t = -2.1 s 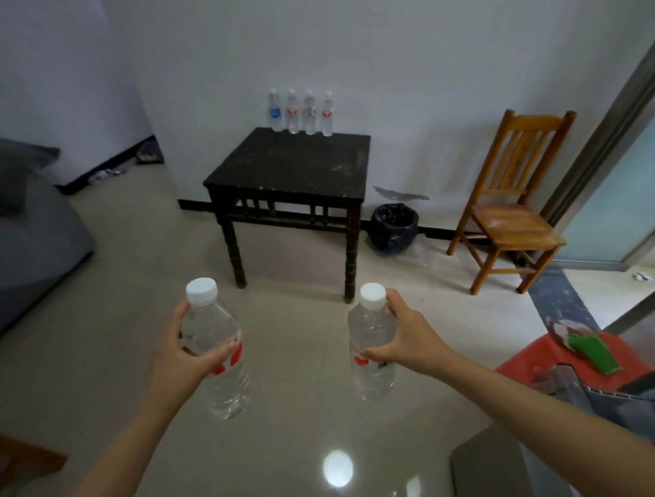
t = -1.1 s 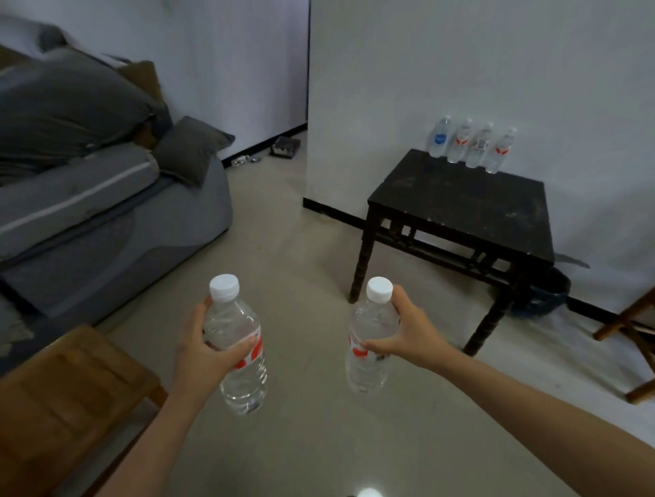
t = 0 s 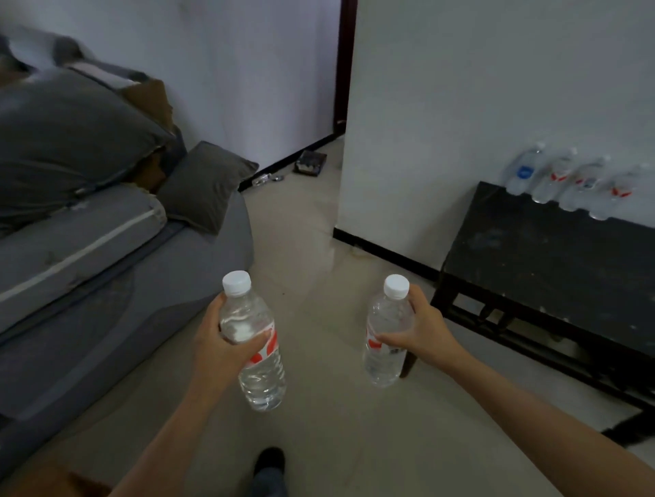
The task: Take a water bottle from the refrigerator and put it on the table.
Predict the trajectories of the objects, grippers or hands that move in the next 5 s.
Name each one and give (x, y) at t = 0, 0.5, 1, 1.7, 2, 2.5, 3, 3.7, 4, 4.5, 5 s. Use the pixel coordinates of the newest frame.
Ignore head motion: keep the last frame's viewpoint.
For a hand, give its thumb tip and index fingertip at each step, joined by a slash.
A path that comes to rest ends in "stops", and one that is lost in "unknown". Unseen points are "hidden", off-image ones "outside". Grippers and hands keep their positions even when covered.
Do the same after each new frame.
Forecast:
clear water bottle with red label: (253, 343) (262, 227) (315, 191) (358, 163) (383, 146) (426, 163) (480, 166) (518, 182) (523, 186) stops
clear water bottle with red label: (389, 331) (366, 250) (386, 211) (410, 178) (431, 164) (462, 186) (520, 189) (546, 190) (555, 188) stops
left hand: (271, 337)/(242, 296) (271, 211)/(257, 186) (323, 174)/(316, 157) (367, 146)/(361, 139) (390, 129)/(388, 125) (432, 154)/(434, 139) (486, 157)/(492, 141) (524, 174)/(529, 161) (529, 177)/(533, 164) stops
right hand: (374, 336)/(389, 290) (350, 241)/(375, 208) (372, 200)/(392, 178) (400, 167)/(419, 153) (422, 150)/(441, 142) (454, 170)/(477, 164) (510, 175)/(537, 168) (539, 175)/(566, 170) (548, 173)/(574, 170) (550, 174)/(577, 172) (545, 177)/(574, 177)

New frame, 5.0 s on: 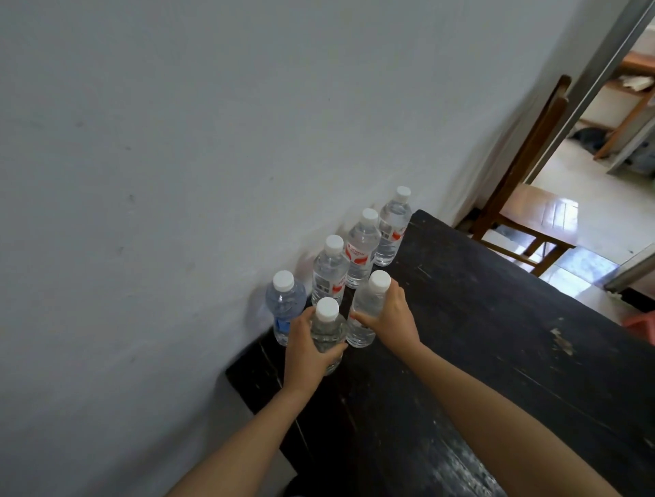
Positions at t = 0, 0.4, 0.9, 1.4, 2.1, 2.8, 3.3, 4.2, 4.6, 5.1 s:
left hand: (350, 345)/(321, 308) (349, 350)/(313, 302) (311, 393)/(285, 350) (300, 413)/(288, 367) outside unknown
right hand: (350, 315)/(379, 278) (354, 320)/(387, 276) (384, 377)/(402, 321) (428, 449)/(450, 386) outside unknown

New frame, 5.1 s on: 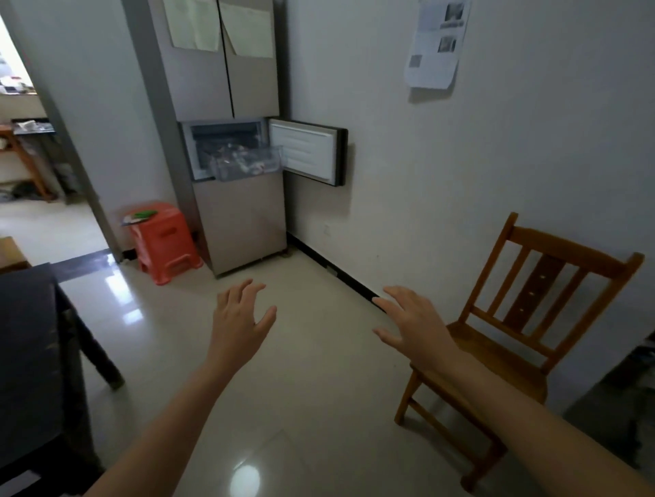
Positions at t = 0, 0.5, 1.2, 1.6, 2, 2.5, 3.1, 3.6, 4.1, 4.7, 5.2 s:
left hand: (273, 308)/(260, 288) (253, 236)/(242, 222) (255, 188)/(243, 185) (251, 186)/(240, 181) (235, 169)/(224, 168) (231, 168)/(224, 167) (244, 154)/(236, 156) (232, 152)/(226, 157) (224, 146)/(220, 153) stops
right hand: (376, 331)/(379, 304) (334, 248)/(335, 231) (312, 201)/(311, 187) (305, 191)/(304, 179) (291, 173)/(289, 165) (284, 166)/(284, 160) (275, 154)/(273, 148) (261, 151)/(259, 148) (249, 146)/(247, 144) (253, 164)/(249, 167) (249, 168)/(248, 173)

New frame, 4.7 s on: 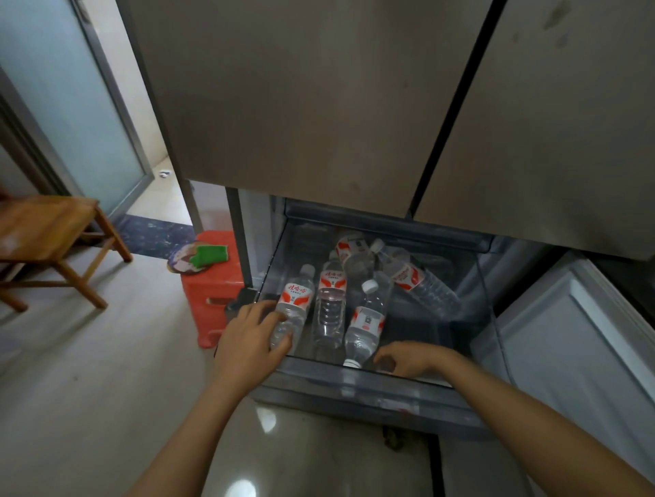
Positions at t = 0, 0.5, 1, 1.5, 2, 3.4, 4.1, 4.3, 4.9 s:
clear water bottle with red label: (399, 400) (403, 402) (431, 343) (449, 346) (451, 346) (451, 345) (451, 345) (454, 346) (467, 280)
clear water bottle with red label: (364, 327) (364, 327) (364, 327) (368, 330) (363, 335) (377, 347) (370, 341) (362, 332) (342, 266)
left hand: (287, 335)/(278, 327) (285, 328)/(275, 326) (288, 329)/(277, 327) (378, 322)/(367, 304) (372, 340)/(370, 294) (372, 343)/(409, 324) (378, 363)/(373, 309) (368, 351)/(361, 303) (356, 275)/(330, 219)
right hand: (383, 379)/(371, 367) (368, 376)/(361, 377) (415, 351)/(421, 303) (438, 353)/(469, 312) (437, 351)/(470, 311) (435, 351)/(470, 308) (434, 354)/(465, 309) (438, 355)/(470, 310) (447, 284)/(492, 221)

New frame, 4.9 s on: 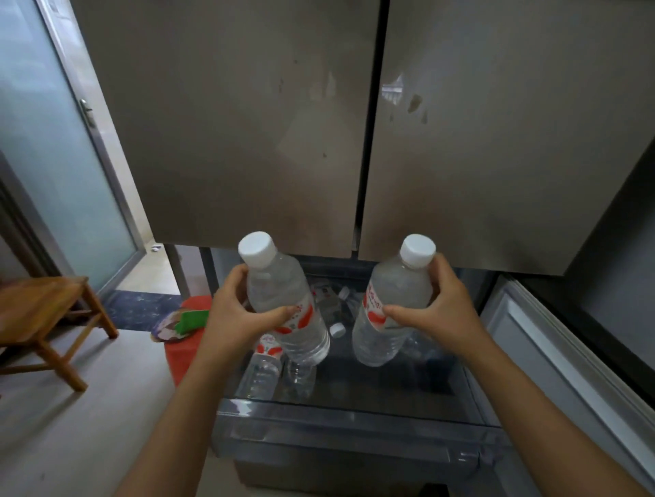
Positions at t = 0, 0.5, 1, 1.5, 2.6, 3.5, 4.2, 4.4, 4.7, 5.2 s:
clear water bottle with red label: (392, 302) (205, 328) (103, 496) outside hidden hidden hidden hidden hidden hidden
clear water bottle with red label: (286, 300) outside outside hidden hidden hidden hidden hidden hidden hidden
left hand: (299, 308)/(272, 262) (29, 367)/outside outside unknown
right hand: (378, 309)/(404, 251) (195, 333)/(184, 251) outside/(49, 455) outside unknown

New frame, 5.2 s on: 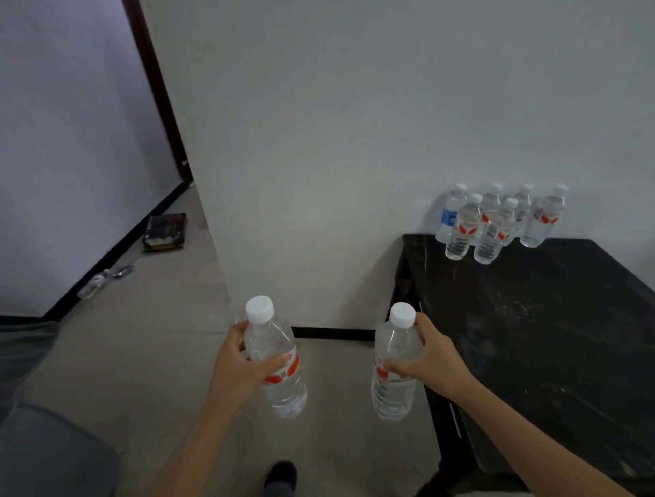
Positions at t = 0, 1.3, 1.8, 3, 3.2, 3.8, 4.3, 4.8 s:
clear water bottle with red label: (396, 363) (501, 270) (550, 290) (574, 229) (567, 230) (555, 231) stops
clear water bottle with red label: (275, 358) (430, 241) (494, 260) (531, 242) (529, 241) stops
left hand: (288, 358)/(263, 324) (445, 236)/(438, 219) (507, 253)/(504, 236) (546, 236)/(527, 224) (545, 235)/(526, 221) (545, 234)/(526, 220) (550, 234)/(519, 223) (550, 238)/(534, 218)
right hand: (381, 365)/(397, 314) (490, 261)/(519, 247) (538, 276)/(578, 271) (566, 218)/(594, 213) (558, 218)/(587, 216) (547, 217)/(576, 220) (564, 231)/(590, 237) (569, 261)/(600, 261)

